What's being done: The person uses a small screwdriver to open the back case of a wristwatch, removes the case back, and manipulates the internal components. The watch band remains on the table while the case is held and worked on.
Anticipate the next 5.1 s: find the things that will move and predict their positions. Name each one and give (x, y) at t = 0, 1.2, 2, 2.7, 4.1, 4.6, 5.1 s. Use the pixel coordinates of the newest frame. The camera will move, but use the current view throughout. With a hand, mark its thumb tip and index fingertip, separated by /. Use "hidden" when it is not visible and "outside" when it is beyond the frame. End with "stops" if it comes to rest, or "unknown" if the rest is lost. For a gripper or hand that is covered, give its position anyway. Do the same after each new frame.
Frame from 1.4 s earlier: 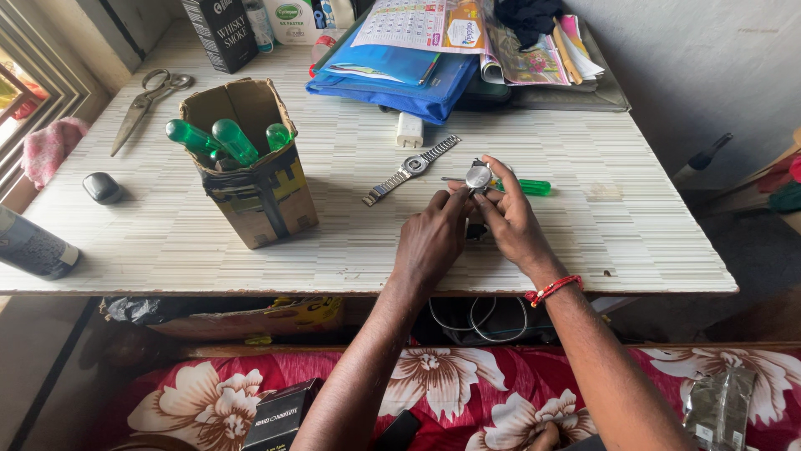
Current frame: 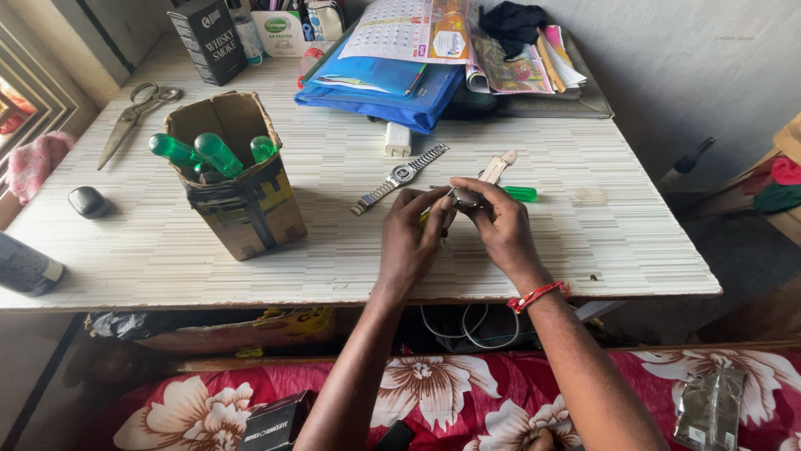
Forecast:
small yellow screwdriver: (432, 210) (429, 226) (440, 225) hidden hidden hidden hidden
left hand: (447, 203)/(447, 190) (447, 227)/(438, 218) (453, 225)/(442, 215) (460, 217)/(450, 223) (465, 209)/(453, 219) (460, 210)/(450, 212) (479, 209)/(446, 207)
right hand: (469, 203)/(455, 178) (483, 196)/(458, 179) (478, 193)/(458, 183) (485, 186)/(468, 188) (494, 182)/(480, 179) (496, 182)/(482, 175) (496, 185)/(474, 173)

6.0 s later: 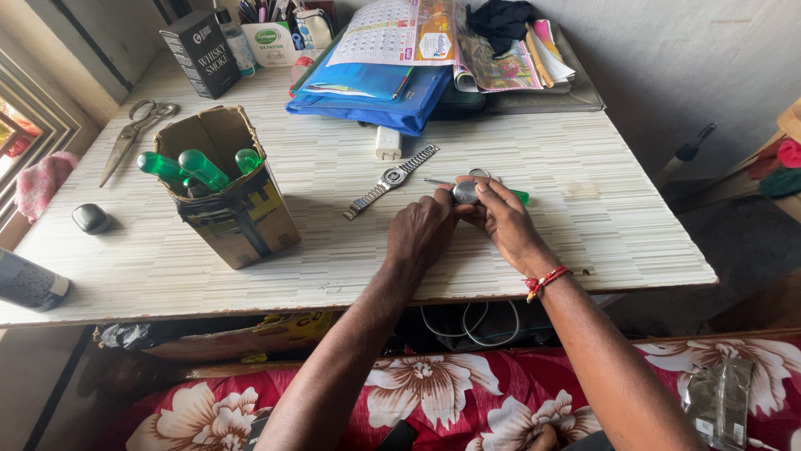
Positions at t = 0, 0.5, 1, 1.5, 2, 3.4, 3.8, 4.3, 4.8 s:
small yellow screwdriver: hidden hidden hidden hidden hidden (439, 191) (443, 203) (444, 206) hidden
left hand: (465, 208)/(433, 215) (467, 208)/(435, 211) (467, 206)/(439, 199) (450, 209)/(438, 204) (455, 208)/(435, 189) (436, 203)/(428, 203) (447, 207)/(441, 202) (441, 214)/(441, 208) (446, 211)/(441, 215)
right hand: (482, 187)/(459, 183) (485, 186)/(461, 184) (485, 185)/(461, 184) (486, 183)/(459, 180) (483, 182)/(460, 172) (473, 195)/(469, 164) (463, 204)/(471, 164) (462, 202)/(467, 169) (459, 205)/(465, 172)

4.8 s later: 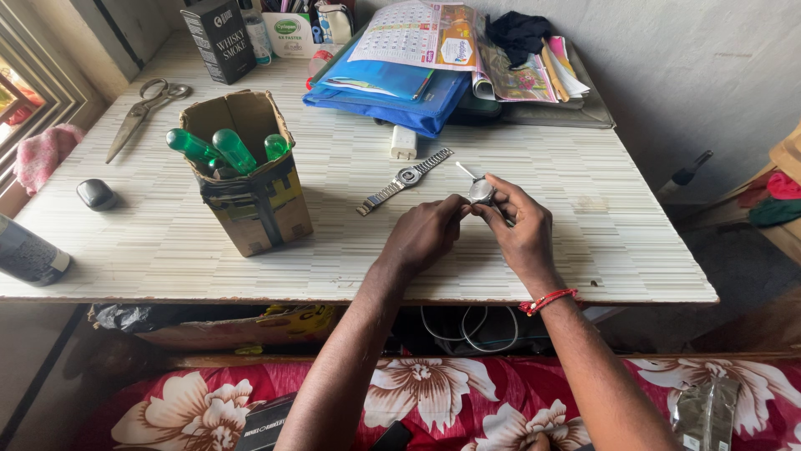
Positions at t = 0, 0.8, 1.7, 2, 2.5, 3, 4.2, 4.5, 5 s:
left hand: (467, 212)/(460, 216) (467, 210)/(457, 217) (473, 210)/(467, 195) (479, 208)/(461, 196) (478, 207)/(460, 172) (484, 213)/(466, 178) (468, 202)/(464, 198) (470, 203)/(462, 202) (474, 205)/(461, 206)
right hand: (479, 207)/(488, 175) (479, 208)/(486, 179) (486, 204)/(500, 169) (488, 203)/(503, 166) (487, 199)/(488, 174) (500, 177)/(495, 184) (491, 176)/(483, 192) (491, 176)/(478, 191) (493, 176)/(473, 188)

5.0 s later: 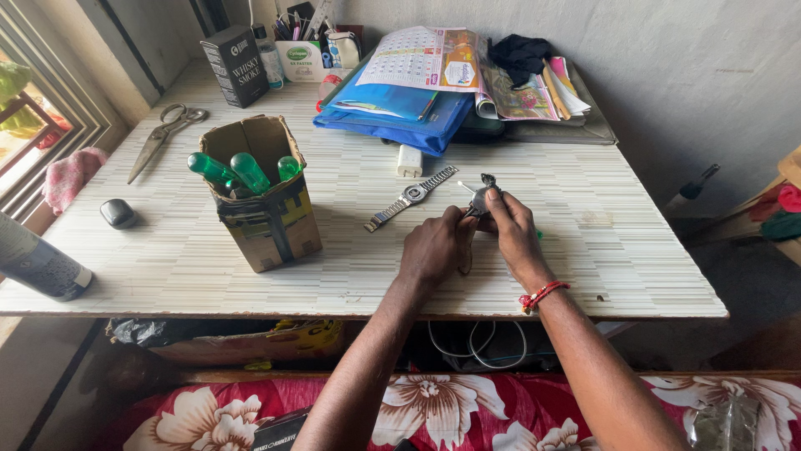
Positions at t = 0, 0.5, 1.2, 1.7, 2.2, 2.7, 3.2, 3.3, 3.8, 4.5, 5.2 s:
wristwatch with dark leather strap: (482, 200) (483, 200) (486, 202) (488, 203) (490, 202) (498, 200) (499, 204) (500, 204) (492, 204) stops
small yellow screwdriver: (467, 214) (467, 215) (470, 215) (472, 215) (476, 214) (471, 221) (464, 223) (467, 222) (464, 219) (483, 220) hidden
left hand: (476, 220)/(463, 221) (476, 220)/(464, 221) (479, 221)/(468, 221) (480, 223)/(461, 230) (480, 223)/(461, 226) (499, 239)/(480, 210) (486, 230)/(481, 207) (487, 229)/(481, 207) (485, 224)/(467, 217) (486, 231)/(472, 224) (492, 231)/(479, 225)
right hand: (493, 192)/(474, 204) (497, 191)/(477, 201) (502, 186)/(478, 205) (503, 187)/(479, 206) (507, 187)/(479, 208) (515, 183)/(499, 199) (509, 184)/(498, 205) (510, 184)/(498, 201) (500, 189)/(486, 210) (500, 186)/(487, 209) (498, 187)/(491, 218)

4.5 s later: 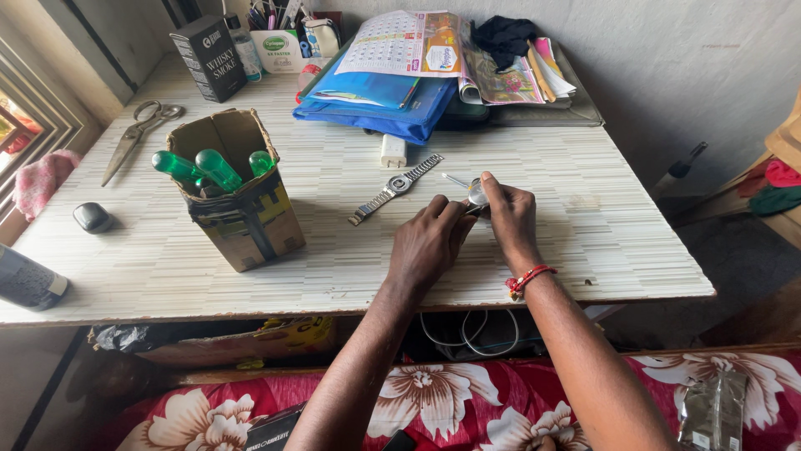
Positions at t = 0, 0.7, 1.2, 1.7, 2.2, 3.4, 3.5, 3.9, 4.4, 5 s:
small yellow screwdriver: (469, 210) hidden hidden hidden hidden hidden hidden hidden (459, 208) (449, 209)
left hand: (472, 221)/(458, 215) (479, 220)/(466, 216) (479, 218)/(467, 214) (479, 218)/(471, 214) (479, 215)/(467, 212) (472, 216)/(465, 214) (473, 216)/(468, 214) (464, 218)/(472, 212) (474, 206)/(454, 209) (471, 204)/(459, 198)
right hand: (486, 174)/(474, 198) (484, 176)/(478, 207) (485, 176)/(481, 208) (488, 176)/(481, 209) (491, 173)/(476, 196) (487, 174)/(476, 200) (487, 175)/(475, 200) (488, 173)/(478, 204) (501, 170)/(482, 194) (493, 173)/(468, 182)

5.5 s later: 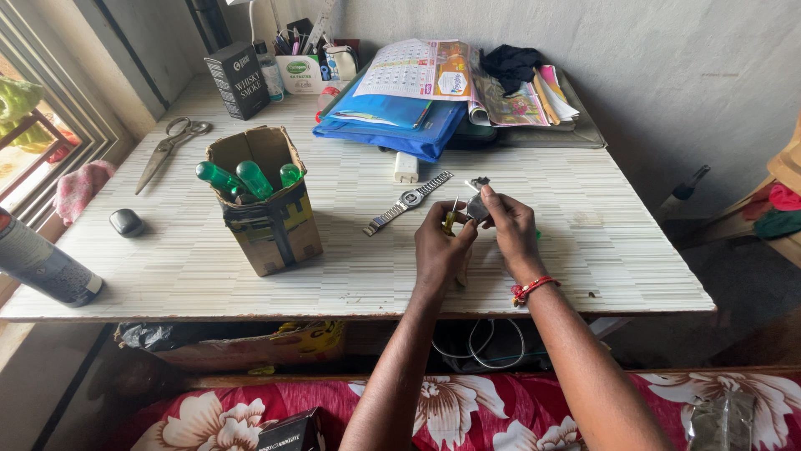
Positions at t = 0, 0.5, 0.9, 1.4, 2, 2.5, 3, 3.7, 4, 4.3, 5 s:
wristwatch with dark leather strap: (478, 208) (479, 207) (479, 207) (481, 206) (484, 207) (452, 228) (452, 228) (454, 226) (455, 227) (457, 225) (462, 226)
small yellow screwdriver: (451, 217) (447, 220) (440, 221) (441, 220) (445, 222) (419, 219) (406, 218) (412, 217) (414, 217) (417, 217) (428, 229)
left hand: (476, 224)/(462, 211) (467, 220)/(464, 219) (465, 219)/(463, 218) (469, 220)/(466, 218) (473, 223)/(446, 208) (440, 225)/(436, 225) (424, 228)/(413, 215) (438, 241)/(423, 231) (438, 242)/(421, 225) (432, 234)/(420, 207) (433, 229)/(429, 231)
right hand: (487, 192)/(476, 206) (494, 192)/(491, 194) (482, 202)/(478, 190) (488, 199)/(480, 199) (500, 186)/(485, 201) (500, 189)/(526, 165) (443, 242)/(439, 219) (439, 244)/(439, 205) (440, 249)/(439, 208) (441, 246)/(442, 206) (443, 245)/(447, 209)

